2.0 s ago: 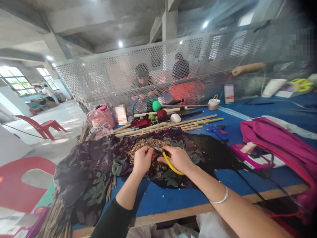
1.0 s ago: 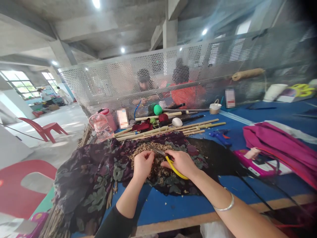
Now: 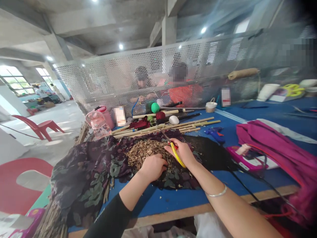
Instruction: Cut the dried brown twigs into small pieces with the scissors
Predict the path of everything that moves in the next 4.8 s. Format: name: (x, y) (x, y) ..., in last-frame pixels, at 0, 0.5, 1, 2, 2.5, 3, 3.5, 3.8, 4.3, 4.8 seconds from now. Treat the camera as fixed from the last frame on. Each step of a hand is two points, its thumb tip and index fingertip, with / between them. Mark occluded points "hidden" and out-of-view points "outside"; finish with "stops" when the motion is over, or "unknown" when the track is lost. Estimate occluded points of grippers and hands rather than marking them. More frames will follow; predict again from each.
scissors with yellow and red handles: (172, 145) (170, 147) (161, 155) stops
dried brown twigs: hidden (163, 161) (148, 151) (149, 151) (149, 152) (150, 149) (148, 151) stops
left hand: (166, 168)/(168, 168) (163, 160)/(164, 162) (147, 146)/(145, 146) (151, 149)/(152, 150) (151, 149)/(152, 149) (151, 150)/(152, 153) (151, 149)/(152, 150) (152, 149)/(152, 152) stops
right hand: (166, 147)/(168, 142) (164, 149)/(166, 144) (157, 160)/(159, 149) (156, 160)/(158, 150) (154, 162)/(158, 149) (156, 161)/(158, 152) stops

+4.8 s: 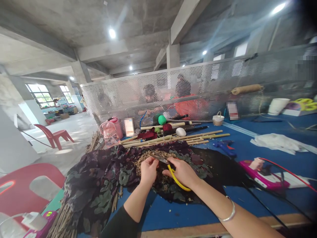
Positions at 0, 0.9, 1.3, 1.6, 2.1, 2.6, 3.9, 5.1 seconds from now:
scissors with yellow and red handles: (169, 165) (169, 163) (169, 163) (169, 163) (169, 163) (185, 150) (171, 162) (170, 162)
left hand: (159, 159)/(160, 162) (160, 158)/(159, 160) (160, 158)/(160, 158) (161, 159)/(161, 159) (159, 159)/(161, 163) (171, 171)/(170, 165) (157, 154)/(156, 153) (157, 158)/(152, 150)
right hand: (166, 170)/(166, 161) (164, 169)/(167, 159) (163, 171)/(166, 158) (163, 170)/(166, 158) (165, 168)/(166, 159) (180, 151)/(184, 146) (168, 167)/(168, 157) (167, 167)/(168, 158)

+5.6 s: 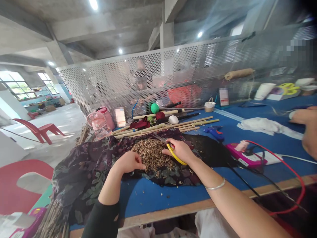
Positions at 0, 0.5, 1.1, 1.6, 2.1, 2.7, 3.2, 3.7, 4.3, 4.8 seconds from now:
scissors with yellow and red handles: (168, 145) (167, 146) (167, 146) (168, 144) (168, 144) (167, 144) (165, 148) (164, 150) stops
dried brown twigs: hidden hidden hidden hidden hidden (134, 150) (144, 142) (150, 147) (148, 148) (147, 145)
left hand: (145, 165)/(140, 165) (148, 163)/(147, 159) (148, 155)/(153, 150) (149, 148)/(150, 143) (139, 150)/(138, 149) (135, 151)/(133, 152) (148, 142)/(149, 140) (153, 149)/(154, 146) (149, 148)/(149, 145) (145, 146)/(146, 141)
right hand: (164, 149)/(166, 142) (163, 151)/(165, 144) (163, 150)/(165, 143) (164, 149)/(166, 142) (164, 148)/(165, 142) (163, 149)/(165, 143) (160, 157)/(162, 144) (159, 158)/(161, 146) (159, 155)/(164, 154) (160, 156)/(165, 152)

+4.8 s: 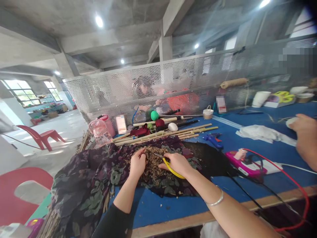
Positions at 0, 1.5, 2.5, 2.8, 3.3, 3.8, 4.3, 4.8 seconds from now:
scissors with yellow and red handles: (164, 159) (171, 156) (173, 148) (173, 148) (172, 148) (165, 155) (163, 158) (163, 160)
dried brown twigs: hidden hidden hidden hidden (127, 163) (148, 150) (150, 153) (147, 150)
left hand: (144, 154)/(145, 149) (130, 155)/(132, 149) (121, 157)/(120, 154) (118, 154)/(116, 150) (126, 163)/(127, 163) (148, 150)/(147, 150) (153, 152)/(151, 153) (148, 149)/(144, 148)
right hand: (159, 165)/(165, 160) (167, 163)/(167, 154) (167, 151)/(168, 146) (167, 151)/(168, 146) (167, 151)/(167, 147) (161, 162)/(161, 152) (159, 165)/(162, 160) (160, 166)/(164, 165)

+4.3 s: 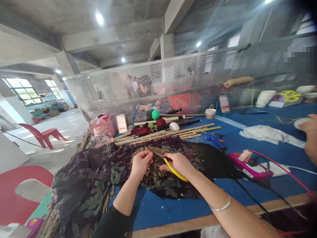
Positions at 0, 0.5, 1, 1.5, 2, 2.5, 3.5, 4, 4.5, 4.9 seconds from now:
left hand: (154, 153)/(152, 153) (149, 149)/(145, 148) (149, 150)/(142, 145) (150, 153)/(141, 144) (122, 160)/(124, 158) (120, 161)/(122, 162) (131, 178)/(132, 175) (124, 167)/(126, 164) (128, 168)/(129, 169) (128, 167)/(128, 169)

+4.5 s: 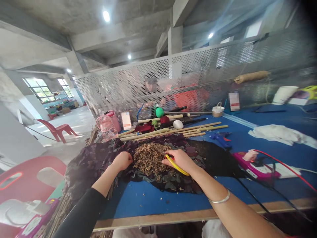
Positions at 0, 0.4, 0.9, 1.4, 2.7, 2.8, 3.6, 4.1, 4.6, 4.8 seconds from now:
dried brown twigs: hidden (132, 160) (139, 144) (151, 146) (154, 152) stops
left hand: (131, 162)/(132, 163) (132, 161)/(132, 163) (141, 142)/(139, 145) (152, 144)/(151, 144) (156, 151)/(157, 154) stops
right hand: (163, 161)/(164, 156) (163, 161)/(164, 157) (163, 157)/(165, 154) (163, 160)/(164, 149) (161, 161)/(163, 151) stops

